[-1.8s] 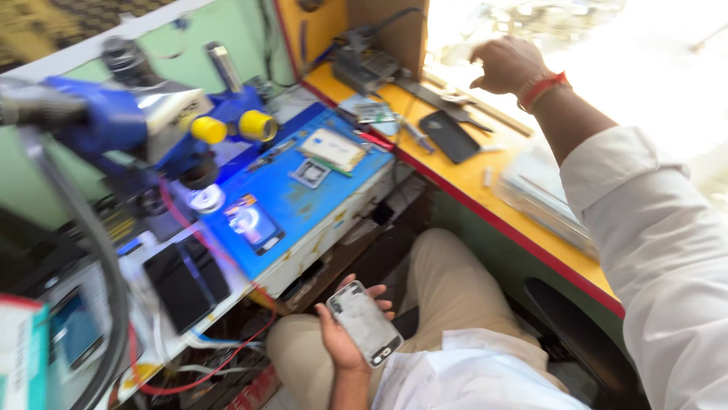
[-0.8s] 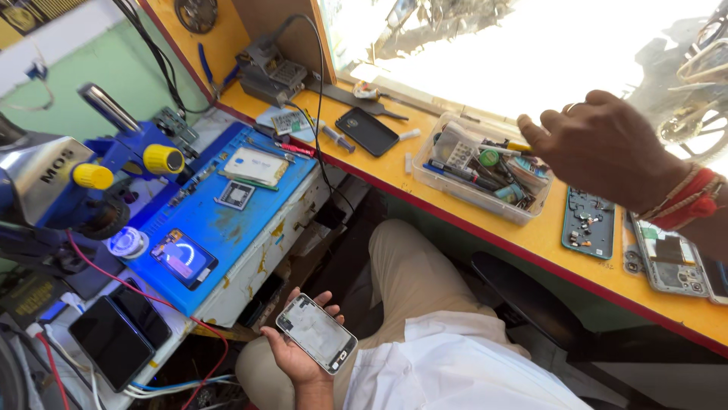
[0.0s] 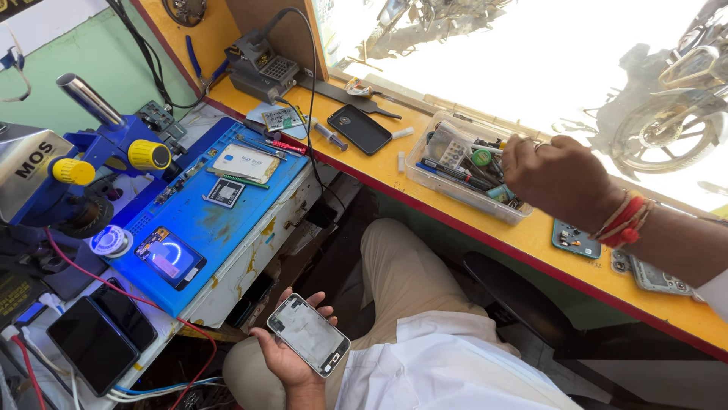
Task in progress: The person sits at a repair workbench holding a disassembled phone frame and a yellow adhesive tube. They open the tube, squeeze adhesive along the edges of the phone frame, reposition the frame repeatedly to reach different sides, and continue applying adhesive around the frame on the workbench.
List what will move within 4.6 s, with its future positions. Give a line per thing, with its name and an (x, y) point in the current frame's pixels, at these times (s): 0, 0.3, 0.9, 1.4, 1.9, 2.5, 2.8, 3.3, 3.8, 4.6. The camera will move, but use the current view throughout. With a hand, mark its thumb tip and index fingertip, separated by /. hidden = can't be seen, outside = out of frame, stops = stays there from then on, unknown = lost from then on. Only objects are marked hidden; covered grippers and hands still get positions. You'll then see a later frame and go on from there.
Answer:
disassembled phone frame: (308, 335) (311, 336) (315, 335) (309, 332) (313, 332) (316, 334) (331, 338) (333, 363) (338, 356) (341, 356)
yellow adhesive tube: (498, 145) (498, 145) (498, 143) (558, 100) (576, 94) (502, 137) (366, 254) (300, 299) (302, 304) (308, 292)
clear plastic toolbox lid: (518, 114) (505, 106) (505, 106) (505, 106) (501, 107) (382, 188) (382, 188) (382, 188) hidden hidden
left hand: (249, 330)/(290, 289) (252, 330)/(295, 288) (256, 327)/(297, 287) (248, 323)/(292, 284) (252, 323)/(296, 283) (258, 323)/(298, 288) (280, 314)/(311, 300) (303, 321)/(317, 317) (308, 315)/(313, 309) (312, 314)/(318, 311)
right hand: (525, 156)/(522, 137) (516, 147)/(512, 129) (521, 140)/(540, 150) (574, 101)/(587, 96) (583, 95)/(598, 96) (510, 146)/(504, 128) (363, 252)/(357, 240) (300, 306)/(297, 296) (306, 312)/(308, 300) (324, 306)/(331, 310)

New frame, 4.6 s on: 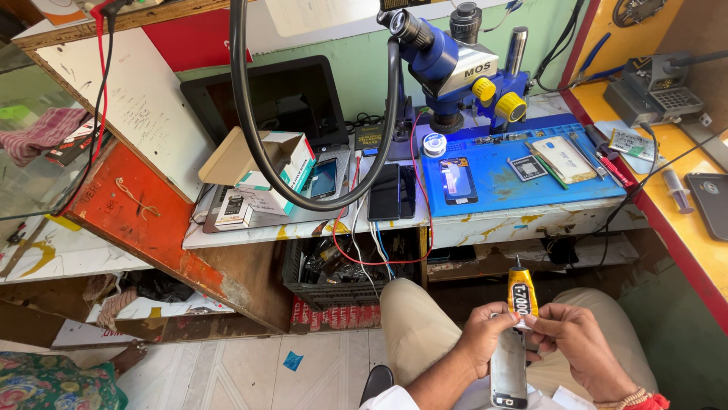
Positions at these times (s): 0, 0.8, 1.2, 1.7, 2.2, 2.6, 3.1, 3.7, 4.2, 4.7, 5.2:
yellow adhesive tube: (522, 296) (524, 301) (515, 299) (505, 290) (512, 290) (512, 286) (512, 289) (514, 291) (516, 291) (515, 290) (517, 278)
left hand: (515, 313)/(522, 317) (521, 316)/(535, 315) (513, 316)/(525, 313) (508, 306)/(520, 305) (512, 311)/(524, 312) (514, 309)/(524, 308) (514, 308)/(526, 308) (517, 307)/(529, 306) (515, 306)/(527, 310) (517, 308)/(529, 304) (529, 307)/(536, 312)
right hand: (527, 318)/(528, 328) (528, 320)/(529, 320) (519, 320)/(515, 313) (523, 303)/(550, 262) (506, 320)/(587, 265) (515, 315)/(578, 239) (515, 324)/(589, 266) (489, 358)/(536, 288) (496, 380)/(537, 365) (523, 303)/(644, 233) (510, 277)/(466, 246)

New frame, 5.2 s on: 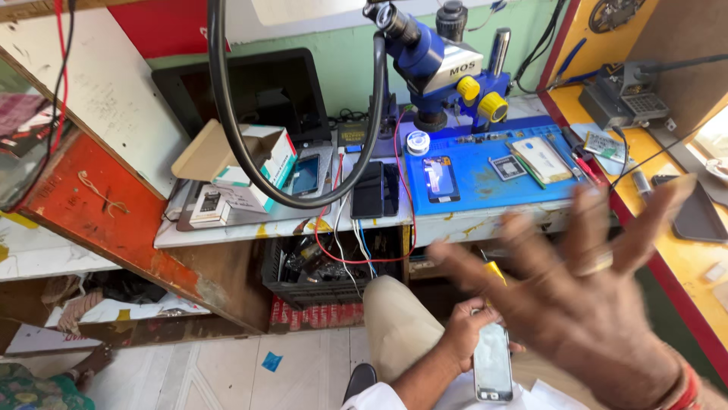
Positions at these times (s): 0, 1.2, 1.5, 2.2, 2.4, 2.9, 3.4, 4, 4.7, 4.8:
yellow adhesive tube: (495, 274) (492, 298) (492, 285) (503, 292) stops
right hand: (490, 274)/(448, 243) (479, 256)/(545, 158) (439, 306)/(475, 208) (633, 376)/(640, 178) (661, 345)/(567, 145) outside (676, 200)/(701, 121) (629, 219)/(697, 161) (581, 271)/(533, 181) (571, 251)/(508, 187)

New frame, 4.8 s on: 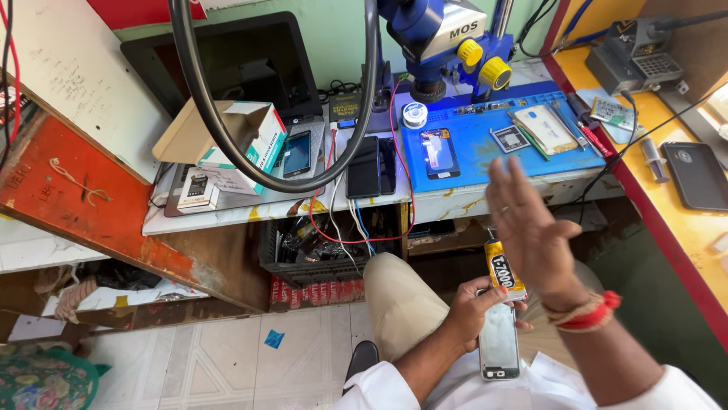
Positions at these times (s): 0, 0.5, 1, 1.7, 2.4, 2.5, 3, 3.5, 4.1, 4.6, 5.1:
disassembled phone frame: (497, 337) (500, 318) (498, 333) (499, 336) (497, 335) (497, 336) (494, 333) (497, 328) (497, 321) (496, 321) (501, 329)
yellow adhesive tube: (504, 270) (504, 269) (505, 267) (515, 272) (520, 282) (519, 284) (511, 277) (499, 265) (500, 261) (501, 265) (509, 269)
left hand: (504, 289)/(514, 287) (504, 294)/(514, 293) (507, 286)/(517, 281) (510, 288)/(521, 288) (510, 285)/(511, 289) (509, 287)/(511, 288) (502, 283)/(508, 282) (497, 277)/(501, 278) (496, 272)/(500, 274) (497, 276)/(500, 279) (501, 281)/(505, 280)
right hand: (580, 229)/(511, 161) (422, 390)/(391, 273) (521, 285)/(522, 271) (520, 287)/(518, 289) (517, 288)/(509, 282) (515, 290)/(507, 281) (510, 285)/(503, 280) (496, 313)/(520, 272) (492, 319)/(525, 256) (473, 346)/(534, 256) (565, 284)/(657, 225)

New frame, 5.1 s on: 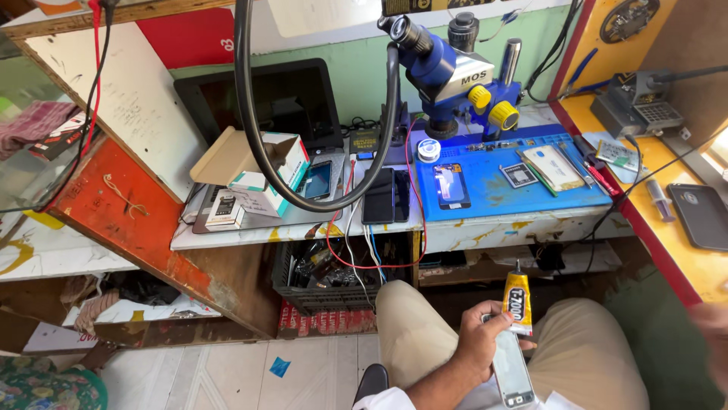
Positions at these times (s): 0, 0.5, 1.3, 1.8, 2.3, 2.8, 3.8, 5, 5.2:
yellow adhesive tube: (518, 303) (521, 306) (534, 323) (517, 301) (518, 302) (528, 305) (534, 330) (526, 313) (521, 315)
left hand: (510, 315)/(514, 315) (517, 320)/(519, 321) (524, 326)/(525, 331) (511, 312)/(511, 318) (513, 313)/(517, 319) (523, 319)/(526, 323) (525, 333)/(528, 333) (522, 328)/(526, 325) (520, 325)/(521, 324)
right hand: (567, 313)/(649, 256) (532, 316)/(542, 293) (528, 330)/(528, 324) (525, 343)/(524, 327) (526, 328)/(527, 319) (531, 327)/(552, 327) (535, 336)/(534, 333) (536, 328)/(555, 328) (528, 328)/(546, 320)

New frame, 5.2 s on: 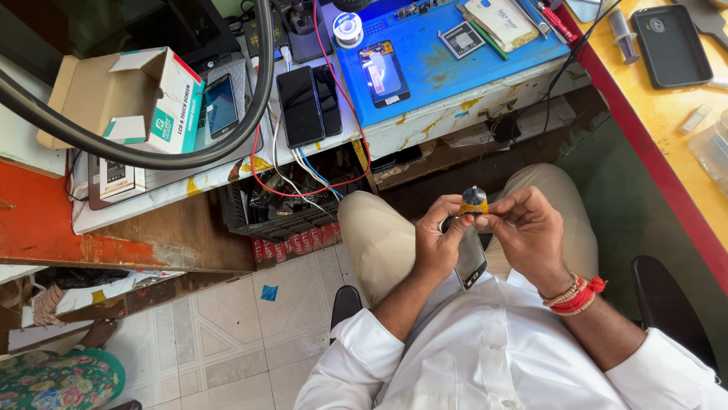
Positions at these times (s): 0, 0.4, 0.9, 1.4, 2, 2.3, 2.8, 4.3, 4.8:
disassembled phone frame: (469, 255) (466, 259) (465, 264) (467, 240) (474, 248) (474, 249) (473, 247) (476, 267) (485, 264)
yellow adhesive tube: (473, 205) (485, 210) (490, 211) (502, 219) (515, 230) (515, 232) (513, 231) (481, 211) (545, 195)
left hand: (473, 216)/(474, 213) (481, 221)/(476, 217) (486, 224)/(482, 219) (496, 232)/(495, 227) (504, 243)/(502, 237) (504, 244)/(503, 238) (503, 243)/(500, 238) (479, 224)/(480, 225) (445, 218)/(500, 212)
right hand: (481, 216)/(498, 204) (515, 198)/(516, 190) (516, 194)/(515, 192) (535, 205)/(535, 197) (555, 219)/(554, 215) (559, 220)/(560, 217) (600, 211)/(591, 215) (480, 234)/(483, 212) (552, 211)/(550, 196)

